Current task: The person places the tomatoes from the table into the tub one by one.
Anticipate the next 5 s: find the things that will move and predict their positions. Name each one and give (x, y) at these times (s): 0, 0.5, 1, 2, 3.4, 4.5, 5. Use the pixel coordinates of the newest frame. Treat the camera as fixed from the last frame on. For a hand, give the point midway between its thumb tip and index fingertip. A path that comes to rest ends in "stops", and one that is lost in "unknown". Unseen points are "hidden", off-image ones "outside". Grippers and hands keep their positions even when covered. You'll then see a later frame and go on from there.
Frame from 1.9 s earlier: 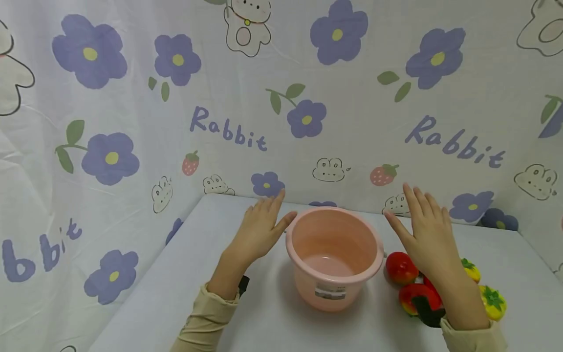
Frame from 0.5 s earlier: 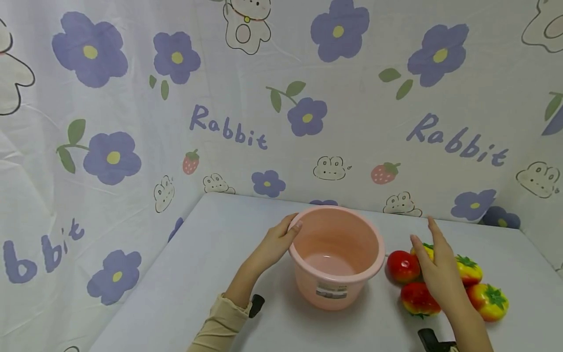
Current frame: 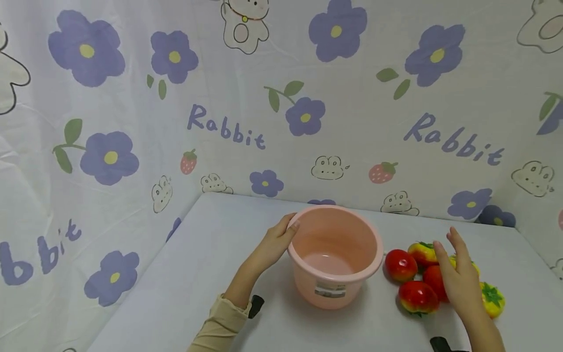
red and yellow tomato: (491, 300) (491, 300) (491, 300) (481, 298) (484, 259) (444, 213) (420, 198)
right hand: (435, 230) (460, 241) (480, 259) (472, 270) (476, 233) (435, 192) (410, 178)

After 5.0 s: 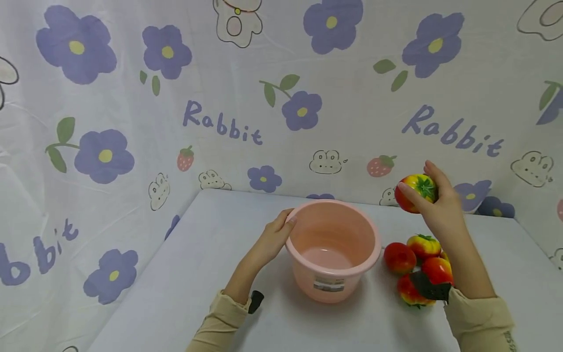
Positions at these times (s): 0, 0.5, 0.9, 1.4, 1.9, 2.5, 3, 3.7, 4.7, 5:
red and yellow tomato: (416, 193) (383, 184) (357, 181) (334, 182) (313, 189) (330, 264) stops
right hand: (408, 172) (376, 167) (351, 164) (329, 165) (310, 171) (307, 174) (321, 170) (342, 171) (372, 180) (384, 188)

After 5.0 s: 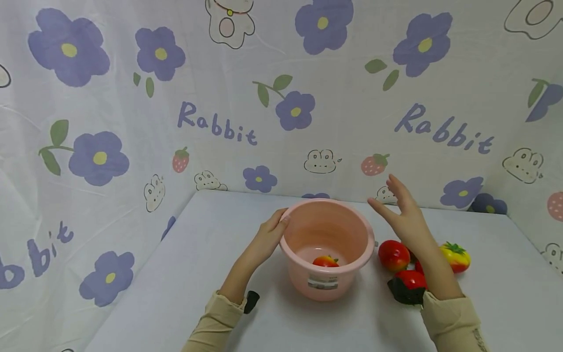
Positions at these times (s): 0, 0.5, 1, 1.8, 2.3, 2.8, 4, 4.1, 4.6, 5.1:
red and yellow tomato: (456, 257) (456, 257) (456, 257) (456, 257) (456, 257) (456, 257) (456, 254) (457, 252) (459, 238) (455, 214)
right hand: (377, 186) (394, 196) (414, 204) (442, 222) (450, 231) (451, 237) (453, 237) (454, 236) (455, 223) (450, 200)

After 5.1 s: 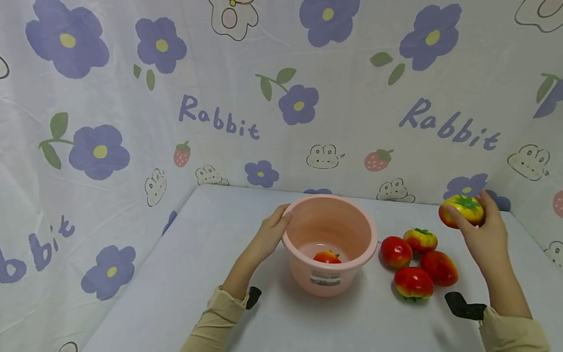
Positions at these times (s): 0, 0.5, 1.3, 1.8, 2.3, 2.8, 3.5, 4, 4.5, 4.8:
red and yellow tomato: (461, 211) (441, 191) (409, 172) (384, 168) (362, 165) (343, 170) (355, 243) stops
right hand: (455, 197) (436, 178) (403, 160) (376, 158) (347, 155) (323, 158) (316, 165) (326, 163) (341, 165) (347, 166)

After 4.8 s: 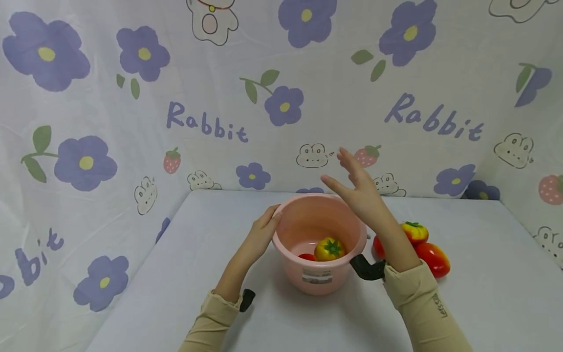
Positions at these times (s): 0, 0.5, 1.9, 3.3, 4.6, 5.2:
red and yellow tomato: (415, 233) (415, 233) (415, 233) (408, 232) (411, 215) (405, 195)
right hand: (332, 165) (346, 168) (385, 187) (406, 220) (410, 205) (405, 187)

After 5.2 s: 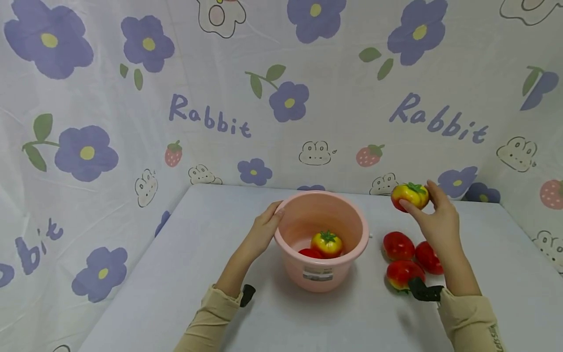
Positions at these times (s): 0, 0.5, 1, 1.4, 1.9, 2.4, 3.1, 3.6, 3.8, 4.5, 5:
red and yellow tomato: (410, 197) (399, 177) (377, 162) (356, 159) (337, 161) (320, 164) (311, 171) (309, 178) (307, 237) stops
right hand: (409, 188) (400, 169) (379, 158) (358, 155) (339, 156) (323, 159) (314, 164) (311, 168) (311, 169) unknown

